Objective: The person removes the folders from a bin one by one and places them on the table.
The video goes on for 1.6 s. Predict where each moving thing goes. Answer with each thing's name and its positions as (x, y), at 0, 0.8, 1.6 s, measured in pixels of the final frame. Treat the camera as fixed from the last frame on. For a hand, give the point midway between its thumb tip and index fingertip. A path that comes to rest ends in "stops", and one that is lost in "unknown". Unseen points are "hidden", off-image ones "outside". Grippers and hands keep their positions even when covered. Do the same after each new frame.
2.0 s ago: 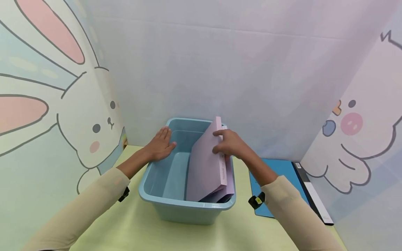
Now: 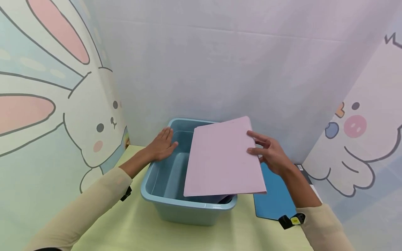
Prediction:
pink folder: (224, 159) (241, 160) (260, 157)
right hand: (249, 141) (268, 143) (289, 144)

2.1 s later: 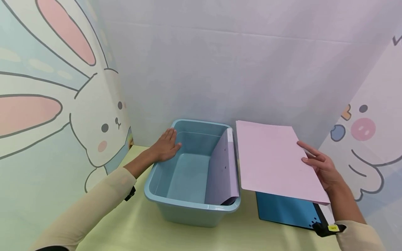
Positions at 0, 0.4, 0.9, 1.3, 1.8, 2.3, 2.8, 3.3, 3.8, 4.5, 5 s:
pink folder: (276, 161) (283, 165) (278, 177) (267, 187) (261, 192) (263, 193) (265, 192) (265, 192) (265, 192) (273, 194) (275, 194)
right hand: (306, 150) (313, 157) (304, 167) (292, 176) (283, 183) (286, 187) (290, 190) (260, 191) (244, 197) (253, 198) (254, 198)

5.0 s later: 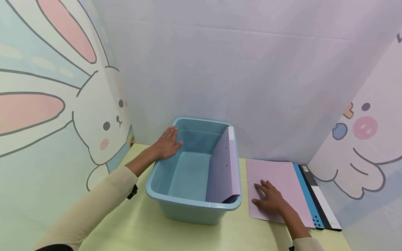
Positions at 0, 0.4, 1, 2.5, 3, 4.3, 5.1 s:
right hand: (255, 196) (255, 196) (257, 187) (244, 151) (239, 143) (215, 152) (217, 155)

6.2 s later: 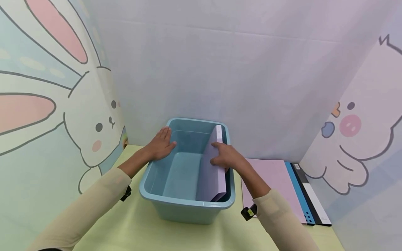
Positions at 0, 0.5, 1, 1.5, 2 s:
purple folder: (211, 169) (210, 163) (214, 156) (225, 149) (243, 146)
right hand: (213, 154) (216, 146) (227, 138) (247, 132) (270, 130)

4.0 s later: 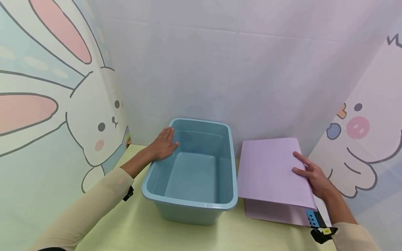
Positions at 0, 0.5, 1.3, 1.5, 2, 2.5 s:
purple folder: (273, 172) (264, 182) (259, 189) (260, 190) stops
right hand: (298, 160) (284, 170) (278, 181) (280, 183) (283, 186) (283, 188)

